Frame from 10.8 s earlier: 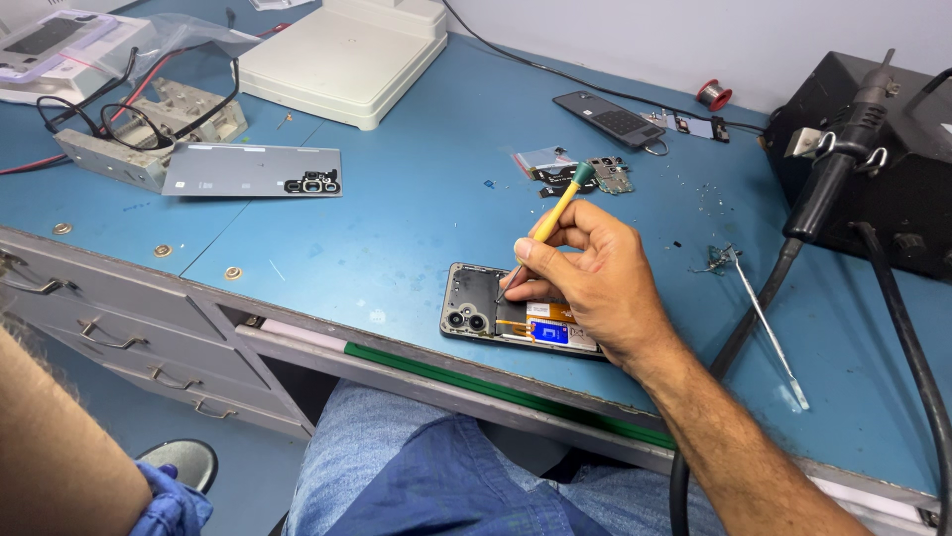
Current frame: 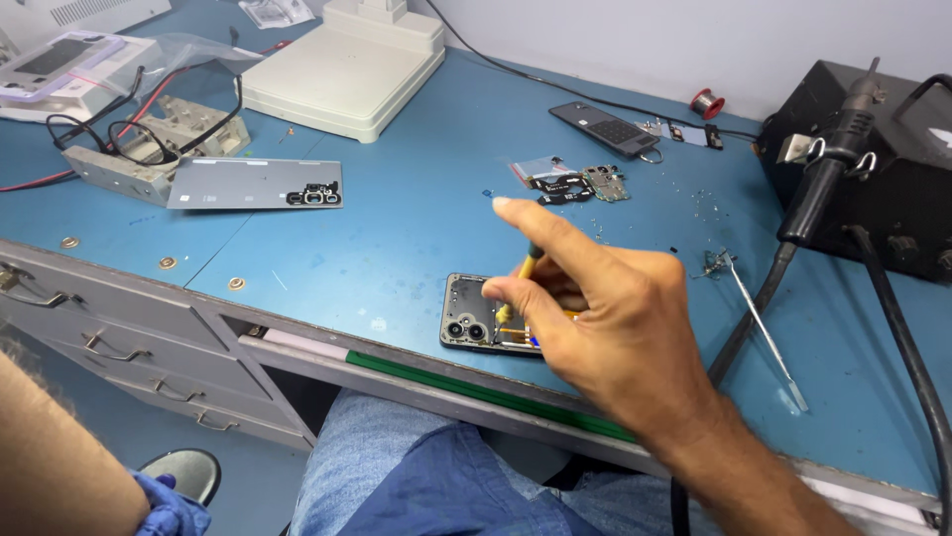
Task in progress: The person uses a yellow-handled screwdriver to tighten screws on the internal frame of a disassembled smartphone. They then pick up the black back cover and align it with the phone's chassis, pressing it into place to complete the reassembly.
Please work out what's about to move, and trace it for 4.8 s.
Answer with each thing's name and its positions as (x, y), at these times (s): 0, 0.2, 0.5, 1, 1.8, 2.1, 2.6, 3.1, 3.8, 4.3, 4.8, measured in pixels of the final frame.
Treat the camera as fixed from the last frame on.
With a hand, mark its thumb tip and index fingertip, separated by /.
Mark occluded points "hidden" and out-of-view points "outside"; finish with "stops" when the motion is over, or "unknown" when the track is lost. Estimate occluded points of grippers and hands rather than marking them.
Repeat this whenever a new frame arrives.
yellow-handled screwdriver: (519, 283) (516, 285) (518, 278) (521, 279) (651, 180) (614, 188) (620, 182) (625, 195) (626, 189) (617, 186) (601, 168)
right hand: (501, 288)/(494, 207) (503, 292)/(489, 213) (506, 295)/(495, 215) (504, 294)/(505, 249) (639, 170)/(677, 139) (622, 176)/(639, 165) (639, 166)/(654, 156) (650, 173)/(663, 164) (641, 171)/(661, 151) (627, 170)/(645, 142) (607, 149)/(620, 99)

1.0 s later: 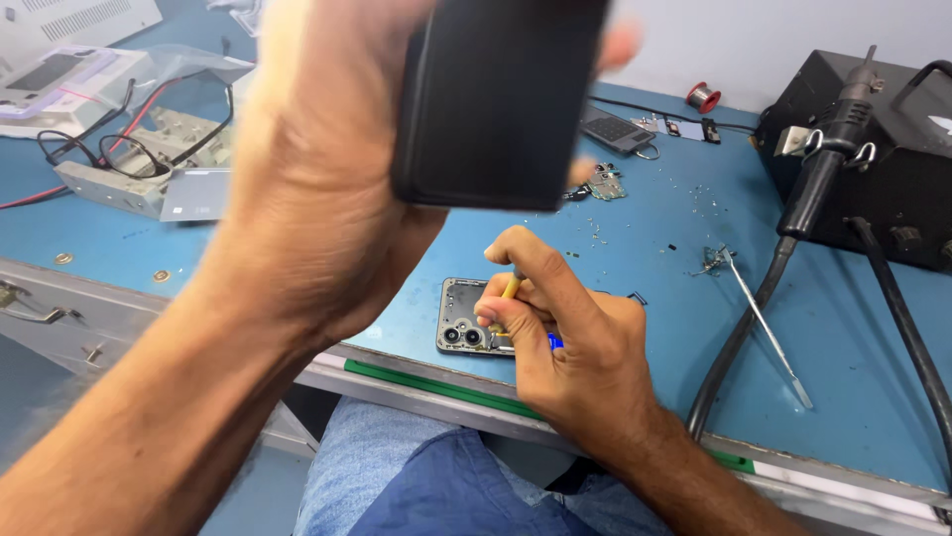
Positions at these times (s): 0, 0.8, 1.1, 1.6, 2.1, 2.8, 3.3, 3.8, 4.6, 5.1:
yellow-handled screwdriver: (512, 284) (642, 179) (608, 187) (612, 182) (616, 195) (617, 189) (607, 187) (589, 170) (559, 185) (524, 206)
disassembled smartphone with exposed internals: (513, 320) (513, 320) (513, 320) (513, 320) (513, 320) (513, 320) (513, 320) (513, 320) (535, 324) (552, 324)
black smartphone: hidden (392, 199) (406, 206) (374, 207) stops
right hand: (496, 299)/(494, 254) (630, 169)/(667, 137) (616, 175)/(632, 163) (631, 165)/(646, 154) (641, 172)/(654, 162) (631, 170)/(650, 150) (616, 170)/(634, 141) (594, 150)/(605, 98) (562, 163)/(564, 105) (522, 190)/(515, 141)

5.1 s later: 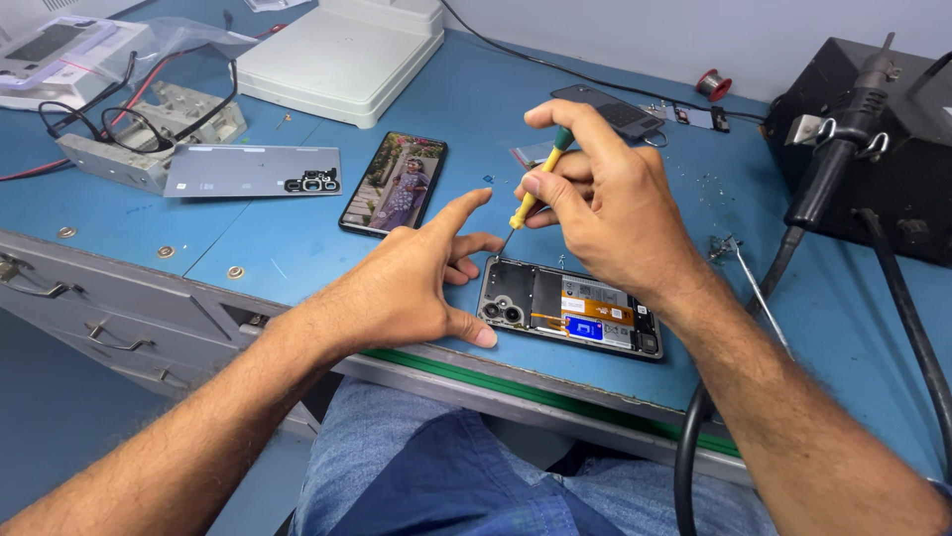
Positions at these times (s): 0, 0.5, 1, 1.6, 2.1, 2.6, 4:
yellow-handled screwdriver: (535, 191) (521, 194) (513, 199) (517, 201) stops
right hand: (534, 174)/(529, 123) (523, 185)/(507, 126) (503, 188)/(494, 130) (501, 188)/(492, 123) (499, 194)/(499, 136) (507, 193)/(499, 123) (513, 186)/(517, 125)

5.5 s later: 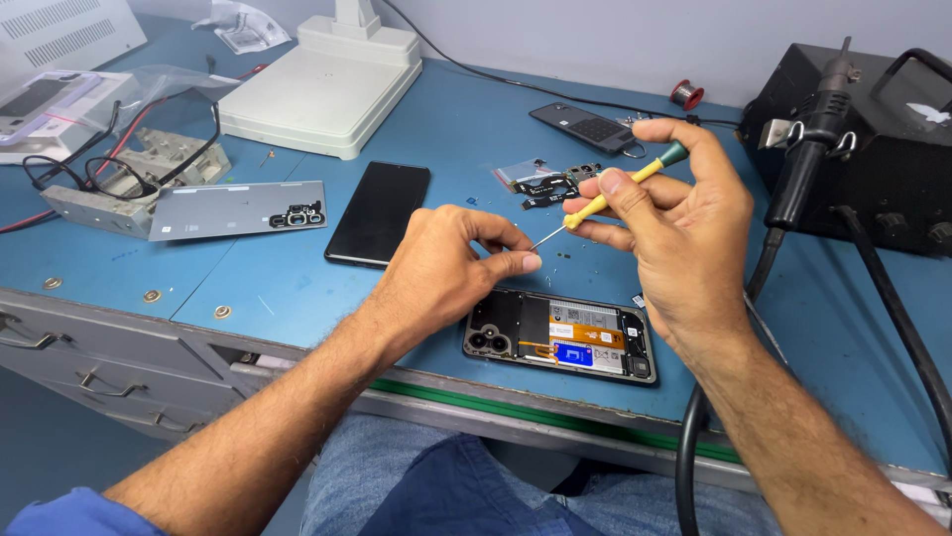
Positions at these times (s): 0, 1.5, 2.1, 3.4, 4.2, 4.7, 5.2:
yellow-handled screwdriver: (607, 197) (500, 228) (487, 230) (495, 230) (485, 243) (710, 123) (700, 132)
left hand: (533, 263)/(527, 252) (464, 291)/(485, 283) (472, 373)/(474, 245) (478, 374)/(482, 235) (476, 375)/(472, 224) (515, 266)/(524, 231) (541, 255)/(552, 233)
right hand: (610, 174)/(630, 129) (497, 224)/(478, 163) (465, 234)/(459, 165) (482, 230)/(476, 168) (478, 240)/(468, 188) (710, 106)/(743, 43) (693, 119)/(721, 58)

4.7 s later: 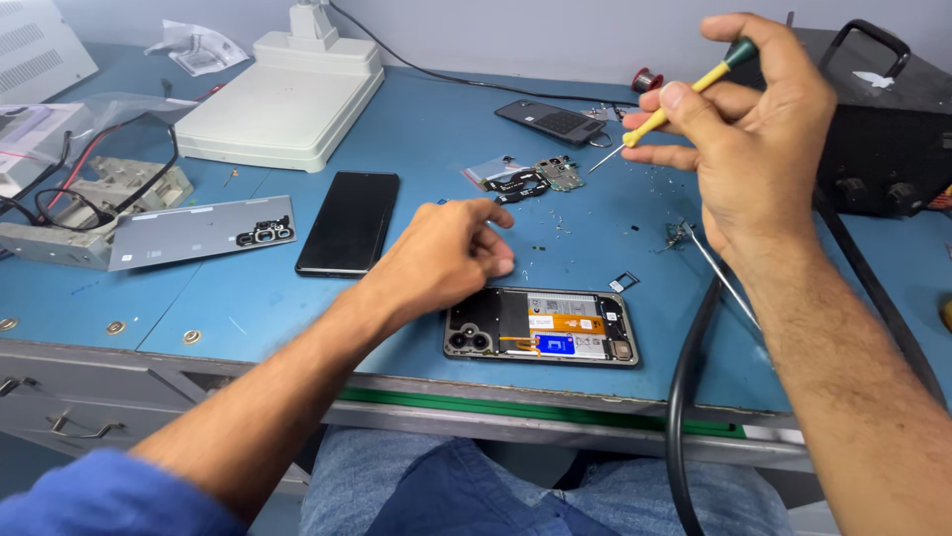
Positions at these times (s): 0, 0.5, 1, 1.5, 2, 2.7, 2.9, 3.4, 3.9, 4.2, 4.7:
yellow-handled screwdriver: (677, 104) (668, 114) (596, 135) (587, 142) (578, 156) (480, 248) (475, 253) stops
disassembled smartphone with exposed internals: (540, 326) (540, 326) (540, 326) (540, 326) (540, 326) (540, 326) (540, 326) (523, 334) stops
left hand: (499, 262)/(504, 227) (524, 249)/(533, 226) (525, 228)/(528, 191) (519, 230)/(522, 199) (512, 240)/(518, 193) (445, 300)/(456, 210) (444, 302)/(451, 212) (455, 372)/(437, 196) (465, 389)/(439, 203) (465, 380)/(441, 204) (466, 377)/(436, 203)
right hand: (675, 88)/(701, 23) (660, 101)/(682, 40) (598, 118)/(609, 56) (586, 125)/(595, 63) (569, 136)/(580, 84) (479, 244)/(459, 183) (470, 253)/(446, 187) (440, 256)/(429, 190) (446, 260)/(431, 188) (451, 259)/(436, 190) (444, 262)/(437, 187)

